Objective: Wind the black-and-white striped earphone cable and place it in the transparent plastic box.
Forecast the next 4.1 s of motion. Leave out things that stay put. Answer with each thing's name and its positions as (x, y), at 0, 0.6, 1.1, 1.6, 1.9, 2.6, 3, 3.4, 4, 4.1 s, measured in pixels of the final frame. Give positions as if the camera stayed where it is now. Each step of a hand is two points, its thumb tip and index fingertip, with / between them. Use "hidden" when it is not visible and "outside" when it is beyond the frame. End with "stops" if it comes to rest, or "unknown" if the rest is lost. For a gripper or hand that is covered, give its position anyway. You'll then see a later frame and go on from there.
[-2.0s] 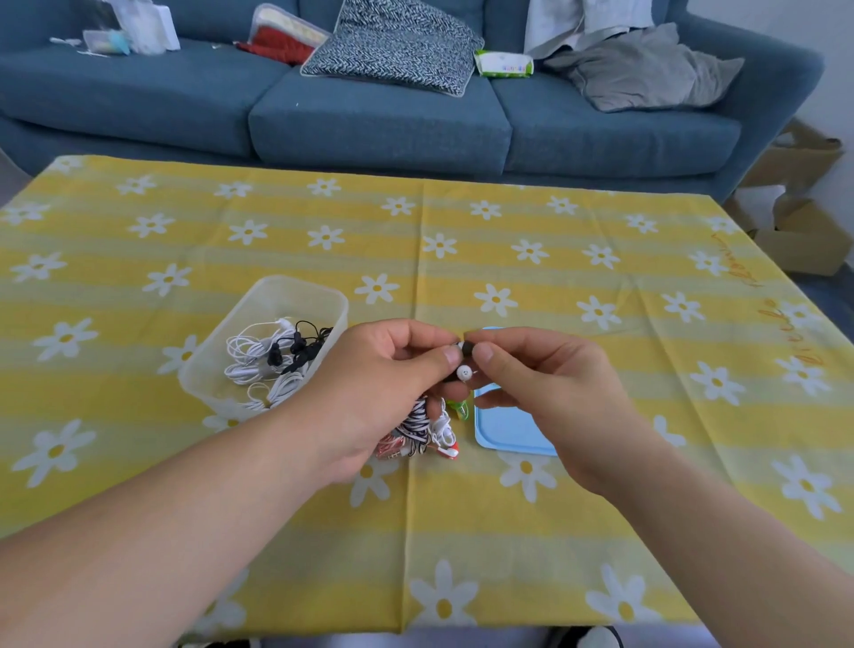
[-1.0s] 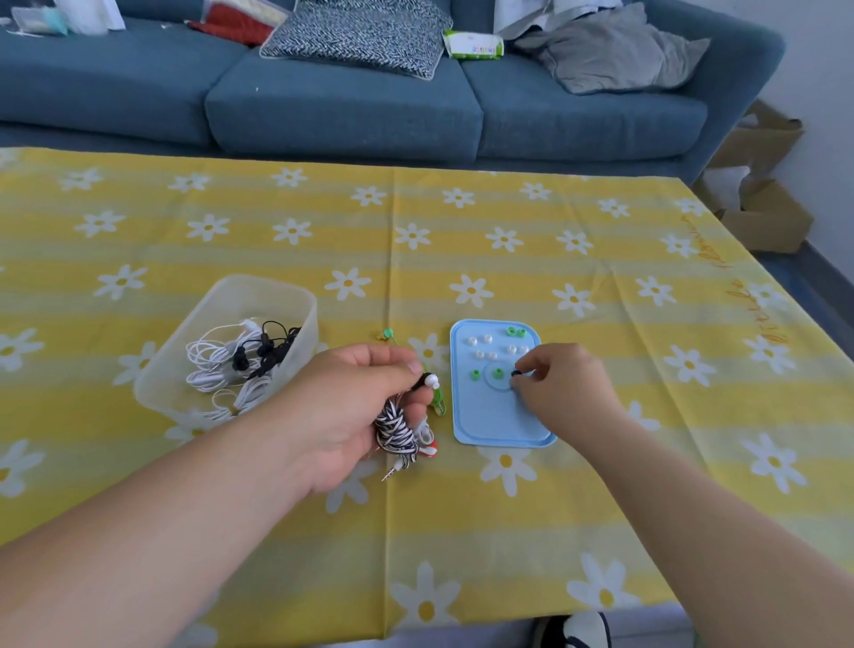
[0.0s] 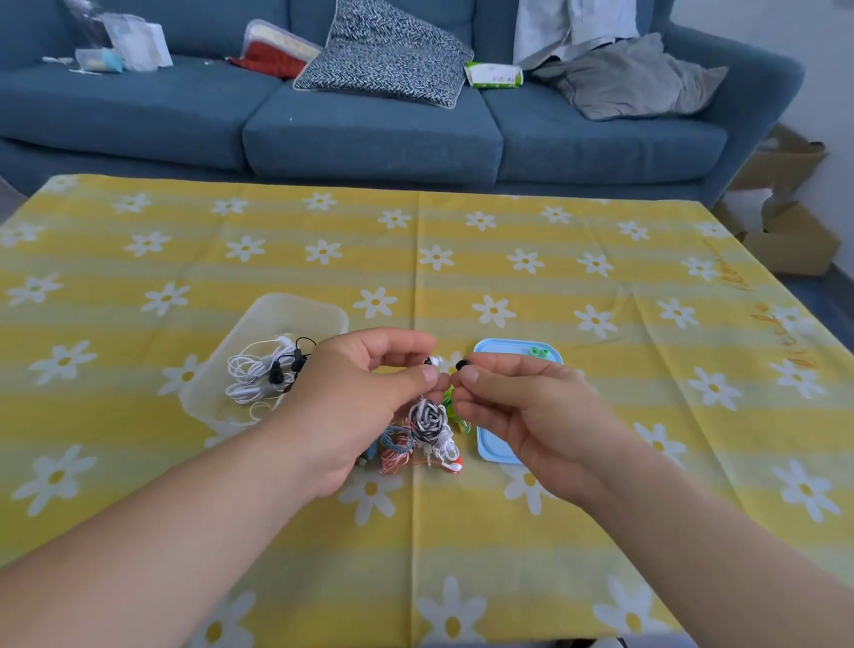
black-and-white striped earphones: (427, 418) (434, 414) (434, 415) (434, 412) (440, 410) (418, 399) (389, 366) (297, 328) (255, 386) (256, 387)
black ear tip: (462, 365) (466, 355) (463, 356) (458, 355) (459, 350) (427, 336) (378, 305) hidden hidden hidden
left hand: (434, 378)/(436, 346) (452, 366)/(448, 336) (452, 367)/(445, 345) (450, 363)/(445, 352) (455, 364)/(442, 348) (425, 348)/(439, 314) (371, 321)/(386, 291) (304, 343)/(299, 313) (239, 362)/(243, 334) (266, 346)/(275, 326)
right hand: (465, 382)/(463, 370) (471, 376)/(462, 369) (464, 376)/(464, 368) (463, 375)/(462, 369) (468, 365)/(463, 362) (464, 379)/(442, 334) (396, 399)/(394, 376) (347, 358)/(365, 302) (342, 353)/(334, 322) (354, 356)/(347, 326)

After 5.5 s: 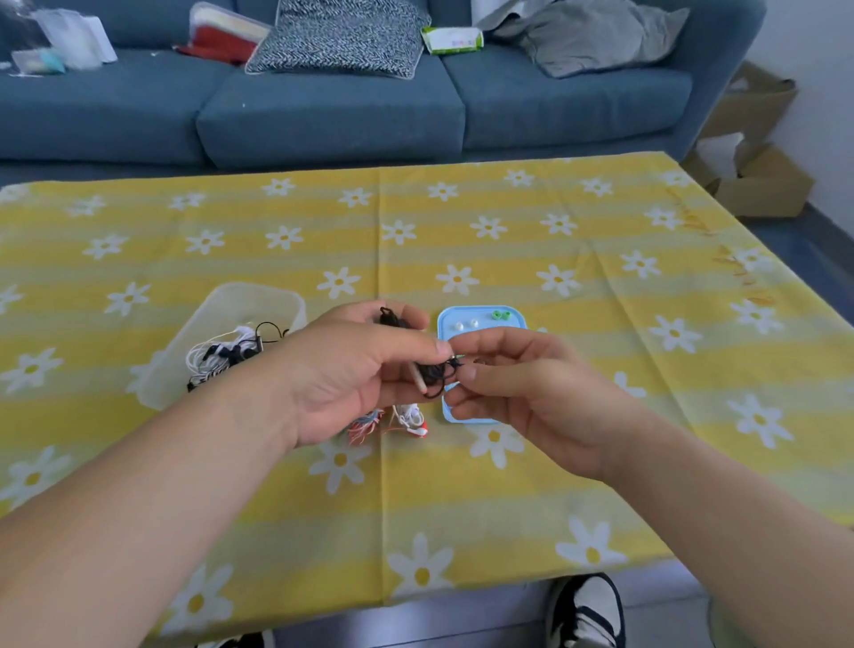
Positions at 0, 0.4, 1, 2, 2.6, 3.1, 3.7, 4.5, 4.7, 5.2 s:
black earphones: (424, 361) (415, 355) (419, 369) (465, 360) (473, 346) (442, 348) (406, 347) (406, 346) (410, 347) (415, 346)
green ear tip: (503, 314) (503, 314) (503, 314) (503, 314) (503, 314) (473, 308) (413, 295) (410, 293) (413, 291) (415, 288)
left hand: (448, 352)/(431, 321) (447, 366)/(447, 333) (429, 351)/(441, 341) (467, 323)/(469, 323) (463, 300)/(464, 307) (432, 299)/(434, 305) (390, 300)/(395, 302) (397, 302)/(399, 296) (403, 304)/(405, 301) (409, 301)/(411, 302)
right hand: (462, 385)/(449, 357) (463, 368)/(458, 362) (462, 369)/(449, 361) (480, 341)/(477, 346) (524, 301)/(514, 308) (524, 302)/(522, 309) (408, 311)/(414, 300) (409, 304)/(401, 302) (415, 304)/(407, 300) (424, 304)/(414, 299)

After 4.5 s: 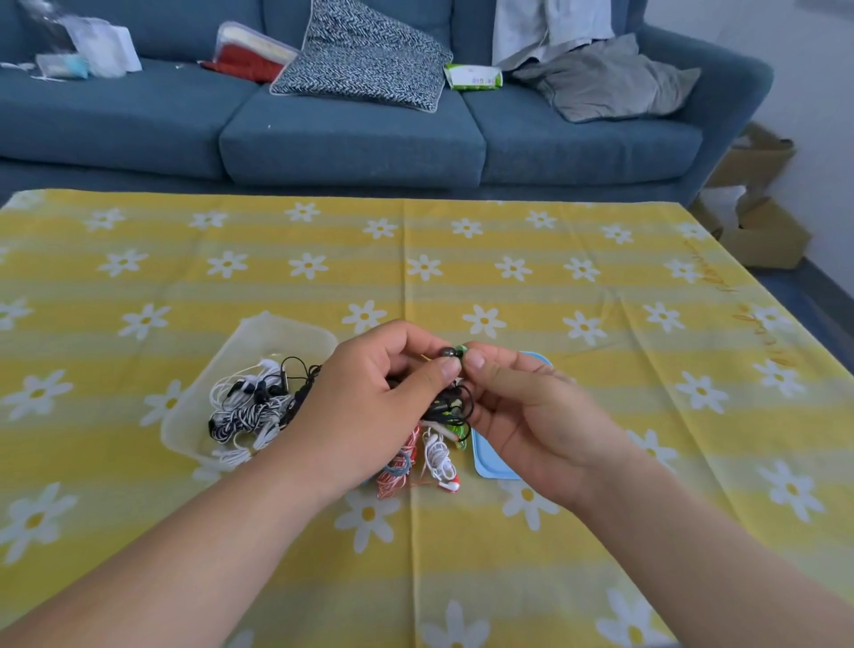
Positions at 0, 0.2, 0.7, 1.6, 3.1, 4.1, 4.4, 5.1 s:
black earphones: (448, 401) (453, 403) (460, 403) (467, 417) (468, 422) (485, 430) (474, 433) (483, 427)
green ear tip: (462, 350) (465, 349) (471, 348) (483, 363) hidden (530, 436) stops
left hand: (452, 363)/(456, 356) (458, 365)/(462, 363) (466, 363)/(470, 365) (469, 371)/(478, 376) (473, 380)/(479, 385) (483, 392)/(482, 400) (472, 394)/(471, 400) (482, 387)/(482, 394)
right hand: (465, 364)/(452, 359) (472, 366)/(458, 358) (484, 368)/(471, 361) (487, 378)/(482, 380) (491, 385)/(490, 374) (580, 405)/(560, 397) (569, 411)/(561, 407) (538, 373)/(534, 369)

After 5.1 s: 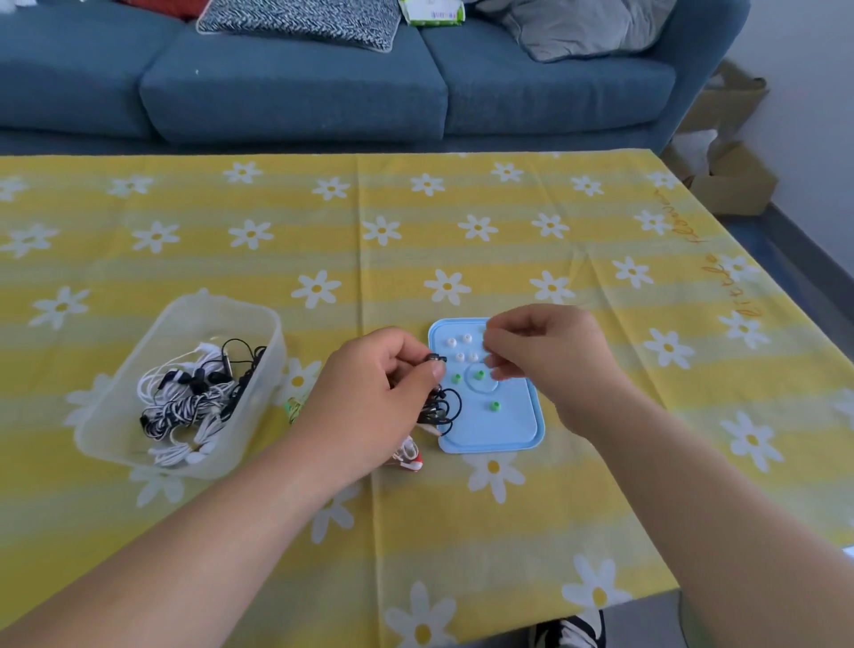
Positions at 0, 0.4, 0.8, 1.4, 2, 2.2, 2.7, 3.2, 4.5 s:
black earphones: (438, 405) (406, 394) (407, 395) (408, 397) (410, 397) (411, 398) (405, 398) (405, 394) (429, 387)
translucent ear tip: hidden (425, 330) (419, 336) (417, 334) (422, 335) (423, 333) (419, 337) (419, 333) (419, 348)
left hand: (435, 362)/(435, 370) (406, 348)/(408, 349) (406, 349)/(412, 349) (410, 348)/(414, 355) (412, 350)/(421, 347) (412, 348)/(425, 343) (407, 350)/(420, 345) (409, 349)/(419, 345) (435, 362)/(433, 350)
right hand: (498, 340)/(493, 337) (438, 348)/(424, 333) (426, 352)/(415, 340) (436, 350)/(416, 337) (432, 351)/(422, 343) (434, 349)/(423, 340) (432, 353)/(418, 347) (433, 346)/(421, 337) (521, 357)/(511, 350)

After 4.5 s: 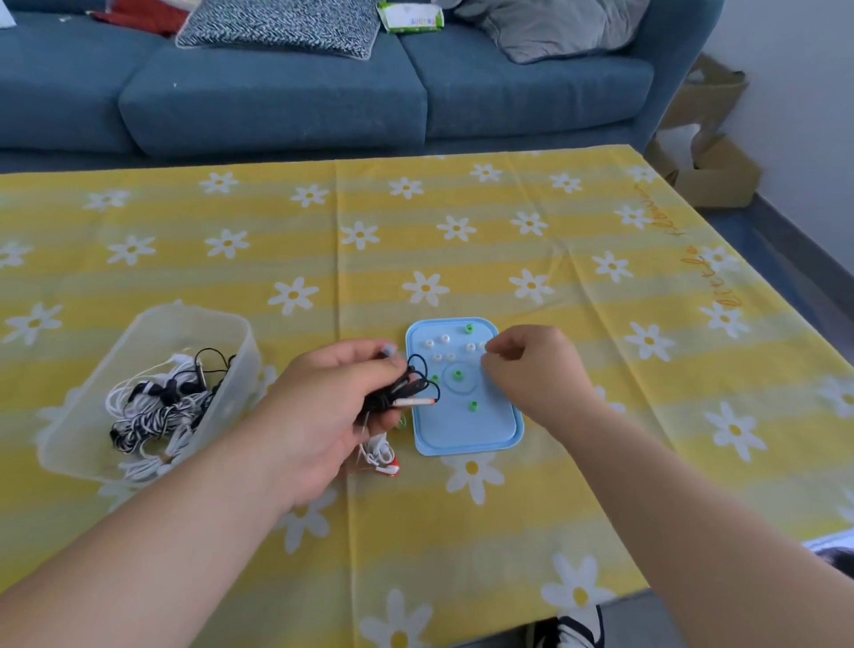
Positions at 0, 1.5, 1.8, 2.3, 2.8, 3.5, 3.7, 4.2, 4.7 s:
black earphones: (399, 389) (391, 410) (390, 404) (385, 402) (390, 403) (382, 409) stops
translucent ear tip: (388, 350) hidden hidden hidden hidden hidden hidden (355, 341) (368, 337)
translucent ear tip: hidden (383, 351) (384, 340) (378, 334) (389, 339) hidden hidden hidden (405, 341)
left hand: (404, 363)/(403, 352) (383, 363)/(393, 322) (366, 352)/(379, 337) (365, 347)/(373, 332) (372, 348)/(393, 327) (367, 340)/(385, 322) (371, 344)/(389, 331) (375, 351)/(382, 325) (384, 351)/(392, 338)
right hand: (497, 356)/(488, 349) (392, 351)/(387, 355) (396, 350)/(391, 345) (396, 349)/(385, 339) (400, 347)/(400, 335) (403, 368)/(402, 345) (404, 364)/(406, 345) (412, 359)/(415, 329) (412, 359)/(407, 338)

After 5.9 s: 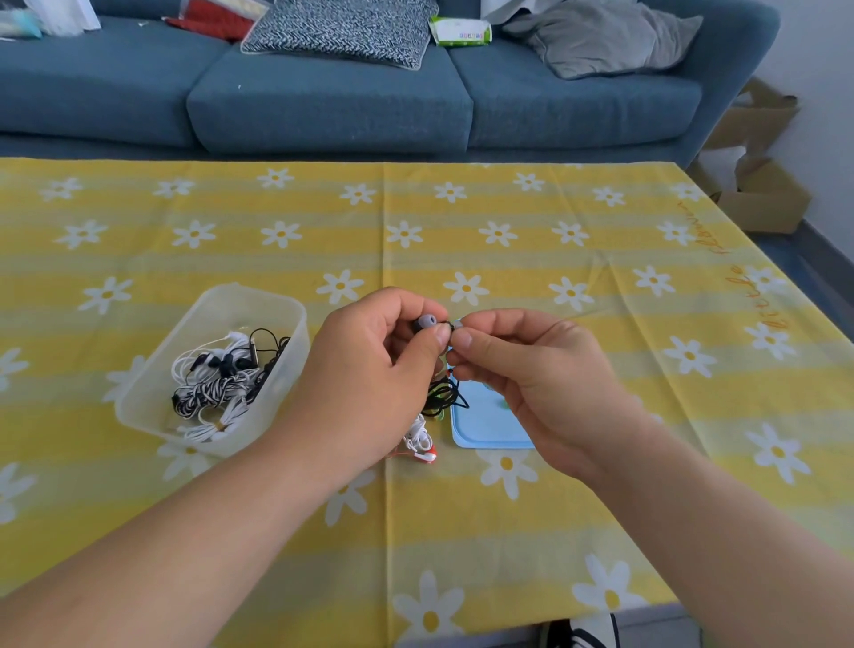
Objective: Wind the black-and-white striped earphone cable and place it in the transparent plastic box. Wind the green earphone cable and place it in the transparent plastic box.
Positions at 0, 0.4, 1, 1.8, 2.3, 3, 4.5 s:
black earphones: (442, 391) (439, 392) (440, 394) (446, 402) (439, 401) (439, 399) (227, 340)
left hand: (436, 328)/(449, 322) (436, 328)/(446, 318) (440, 337)/(448, 325) (437, 334)/(442, 326) (433, 335)/(437, 326) (435, 336)/(440, 319) (214, 308)/(224, 312)
right hand: (459, 345)/(460, 335) (458, 344)/(455, 338) (464, 340)/(465, 334) (460, 344)/(460, 344) (457, 345)/(457, 342) (463, 336)/(456, 328) (240, 327)/(269, 293)

